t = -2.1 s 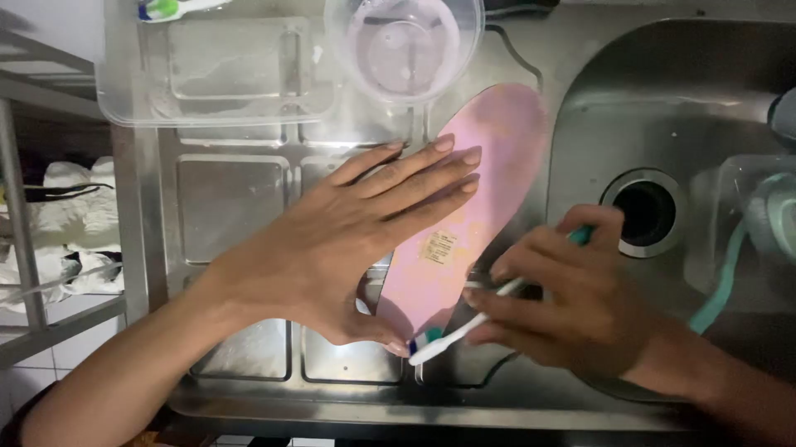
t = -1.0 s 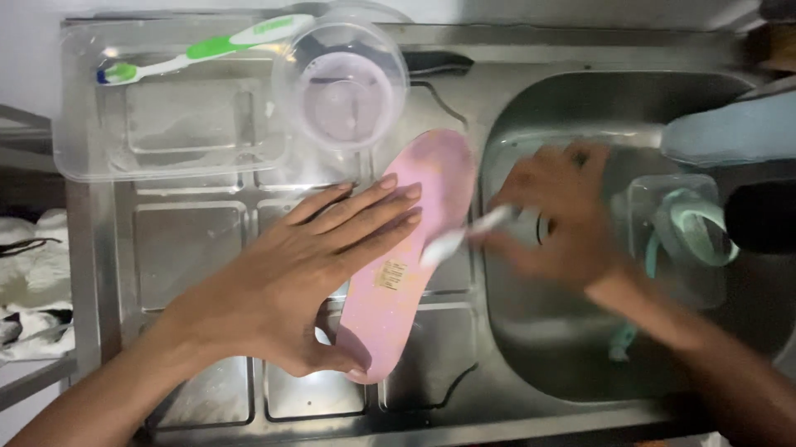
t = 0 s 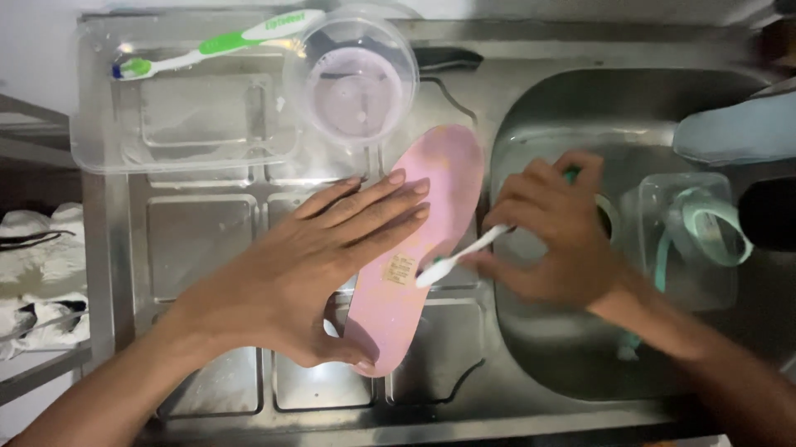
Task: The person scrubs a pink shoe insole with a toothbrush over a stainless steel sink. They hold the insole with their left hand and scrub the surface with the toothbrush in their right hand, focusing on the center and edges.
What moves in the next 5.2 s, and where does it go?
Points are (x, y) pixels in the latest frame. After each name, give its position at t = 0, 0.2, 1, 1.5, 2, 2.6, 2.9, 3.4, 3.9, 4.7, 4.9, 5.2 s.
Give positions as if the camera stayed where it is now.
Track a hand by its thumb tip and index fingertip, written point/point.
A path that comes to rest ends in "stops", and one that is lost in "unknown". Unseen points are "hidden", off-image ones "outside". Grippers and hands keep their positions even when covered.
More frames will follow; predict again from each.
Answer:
white and teal toothbrush: (498, 231) (548, 164) (547, 168) (494, 244) (473, 288) (466, 318) (488, 295) (464, 330) (483, 305) (474, 319) (501, 279) (484, 283)
left hand: (387, 370)/(428, 213) (383, 367)/(427, 217) (401, 336)/(428, 216) (395, 328)/(419, 224) (394, 335)/(413, 230) (352, 387)/(420, 227) (383, 401)/(423, 229) (377, 407)/(422, 243) (381, 397)/(425, 234) (383, 393)/(421, 221) (386, 387)/(421, 221) (388, 383)/(420, 222)
right hand: (453, 265)/(495, 236) (507, 178)/(538, 171) (516, 183)/(541, 170) (490, 261)/(495, 227) (469, 289)/(450, 280) (457, 331)/(440, 318) (480, 296)/(462, 278) (455, 347)/(454, 332) (474, 322)/(453, 295) (452, 349)/(442, 320) (479, 291)/(472, 259) (471, 296)/(453, 270)

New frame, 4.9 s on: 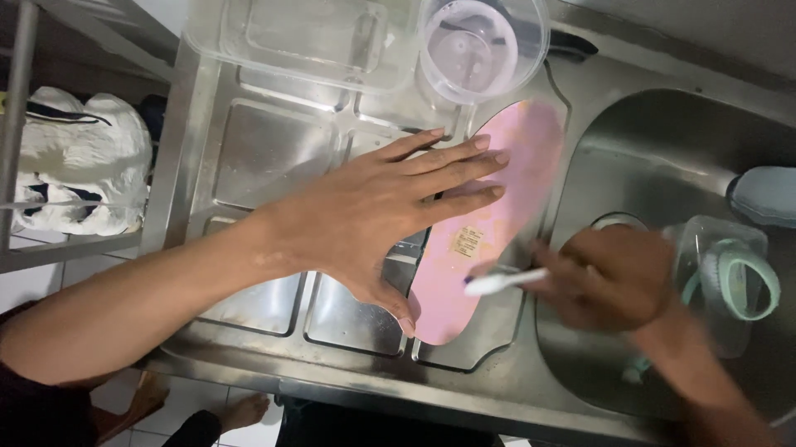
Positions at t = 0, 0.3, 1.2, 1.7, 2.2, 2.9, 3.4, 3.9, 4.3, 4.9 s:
white and teal toothbrush: (553, 272) (537, 272) (515, 298) (519, 247) (542, 218) (531, 290) (507, 305) (512, 303) (515, 309) (545, 273)
left hand: (422, 344)/(500, 194) (423, 341)/(498, 195) (415, 339)/(498, 194) (410, 340)/(503, 183) (427, 337)/(501, 164) (422, 337)/(497, 181) stops
right hand: (525, 279)/(532, 245) (518, 281)/(509, 252) (489, 316)/(479, 288) (504, 248)/(495, 224) (525, 214)/(523, 189) (494, 320)/(493, 279) (471, 332)/(471, 293) (475, 332)/(476, 290) (469, 334)/(478, 294) (529, 297)/(520, 250)

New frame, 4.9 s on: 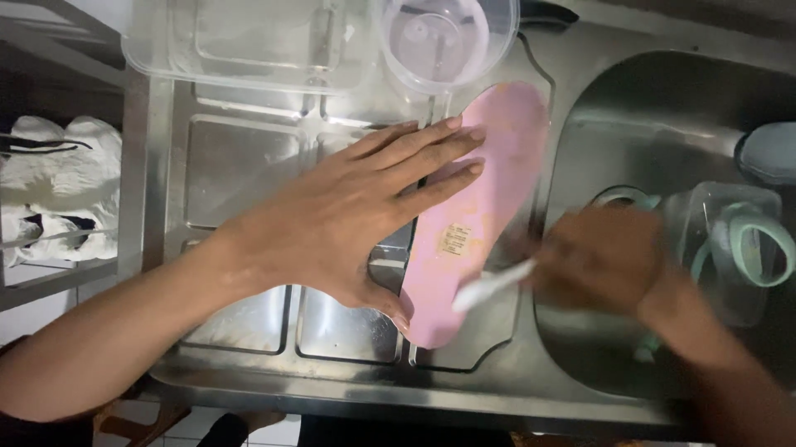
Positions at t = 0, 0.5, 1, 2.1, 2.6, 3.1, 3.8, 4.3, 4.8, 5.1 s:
white and teal toothbrush: (542, 260) (571, 223) (589, 201) (581, 217) (557, 235) (530, 245) (572, 217) (547, 235) (542, 235) (559, 227)
left hand: (411, 333)/(477, 170) (409, 331)/(480, 175) (410, 335)/(479, 175) (412, 330)/(479, 178) (431, 302)/(480, 166) stops
right hand: (528, 284)/(513, 238) (546, 231)/(546, 193) (560, 209)/(564, 180) (553, 229)/(556, 194) (530, 246)/(520, 212) (509, 258)/(501, 220) (560, 225)/(545, 192) (529, 243)/(513, 210) (521, 251)/(510, 216) (539, 236)/(529, 206)

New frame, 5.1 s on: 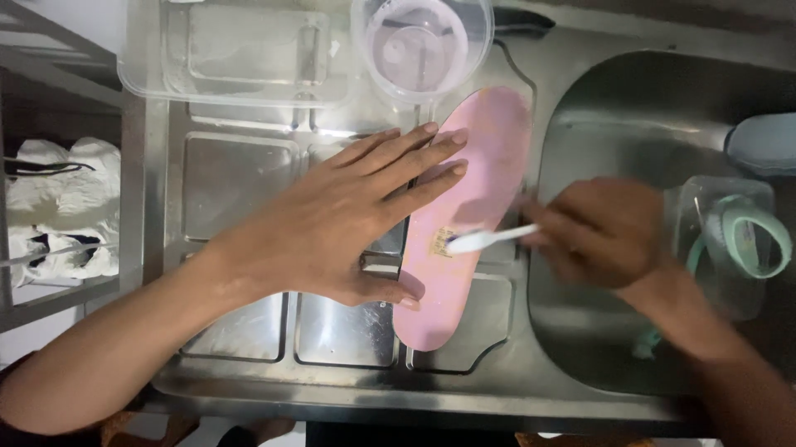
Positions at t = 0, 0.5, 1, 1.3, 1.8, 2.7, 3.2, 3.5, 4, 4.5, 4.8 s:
white and teal toothbrush: (546, 226) (526, 245) (547, 229) (526, 232) (545, 232) (541, 254) (533, 238) (533, 235) (526, 265) (527, 240) (527, 249)
left hand: (424, 303)/(464, 172) (425, 304)/(463, 172) (427, 303)/(464, 171) (422, 305)/(462, 172) (426, 304)/(465, 170) (423, 302)/(465, 169) (425, 304)/(464, 169) (424, 303)/(464, 172) (425, 307)/(463, 172) (425, 305)/(463, 171) (415, 321)/(465, 168)
right hand: (527, 236)/(517, 206) (512, 260)/(493, 227) (531, 240)/(515, 211) (510, 244)/(497, 210) (526, 242)/(512, 211) (516, 273)/(506, 233) (513, 255)/(503, 212) (510, 246)/(499, 208) (501, 286)/(487, 252) (507, 257)/(499, 212) (498, 268)/(496, 226)

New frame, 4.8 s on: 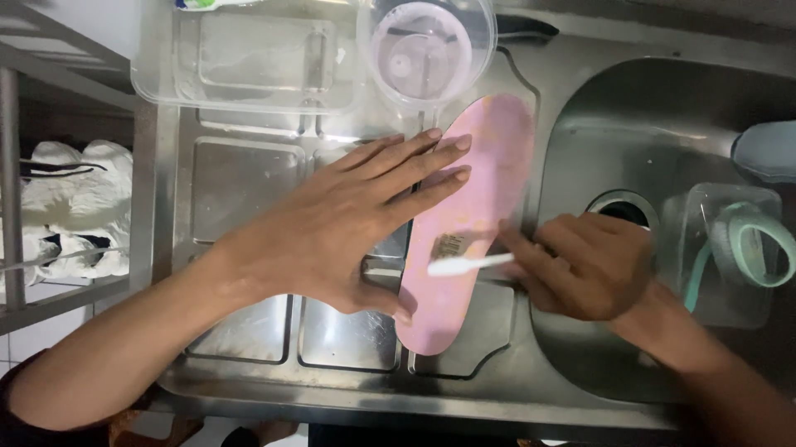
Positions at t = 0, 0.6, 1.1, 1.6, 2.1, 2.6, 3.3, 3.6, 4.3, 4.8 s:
white and teal toothbrush: (529, 255) (512, 295) (522, 318) (539, 289) (514, 318) (554, 265) (534, 290) (575, 242) (591, 195) (557, 242)
pink shoe insole: (461, 225) (459, 223) (454, 225) (455, 226) (454, 226) (458, 226) (460, 227) (464, 225) (461, 226) (461, 246)
left hand: (417, 325)/(467, 174) (402, 360)/(466, 177) (406, 358)/(462, 184) (402, 348)/(460, 184) (402, 350)/(460, 185) (403, 351)/(462, 186) (425, 345)/(473, 183) (431, 335)/(481, 178) (420, 333)/(478, 182) (401, 353)/(478, 196)
right hand: (499, 273)/(498, 232) (486, 313)/(475, 279) (491, 340)/(478, 304) (524, 298)/(508, 262) (483, 343)/(472, 307) (546, 259)/(588, 274) (507, 307)/(502, 276) (566, 239)/(553, 221) (580, 193)/(577, 174) (546, 246)/(539, 210)

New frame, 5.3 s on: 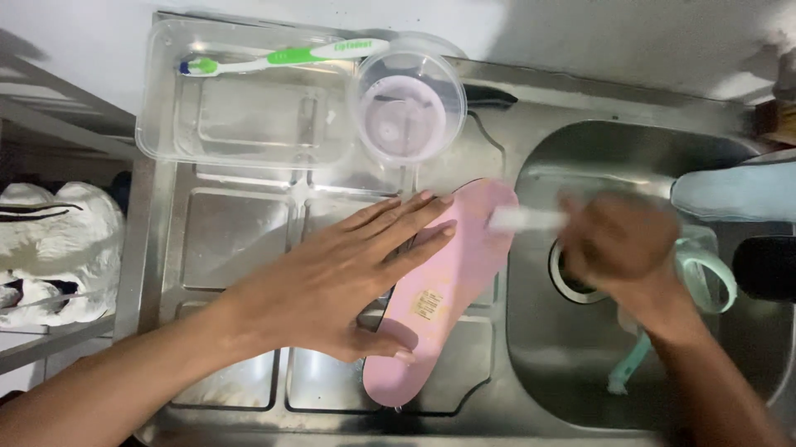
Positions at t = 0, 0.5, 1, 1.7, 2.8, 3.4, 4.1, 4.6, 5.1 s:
white and teal toothbrush: (572, 221) (596, 200) (584, 216) (542, 241) (509, 263) (510, 250) (550, 252) (559, 261) (586, 224)
left hand: (412, 352)/(454, 232) (420, 358)/(454, 225) (420, 358)/(453, 224) (421, 357)/(437, 206) (397, 360)/(421, 202) (402, 365)/(420, 202) (400, 365)/(422, 202) stops
right hand: (574, 218)/(559, 206) (577, 193)/(582, 183) (577, 210)/(567, 203) (535, 233)/(544, 250) (519, 275)/(498, 254) (518, 253)/(500, 227) (552, 254)/(543, 232) (549, 264)/(546, 240) (581, 219)/(574, 209)

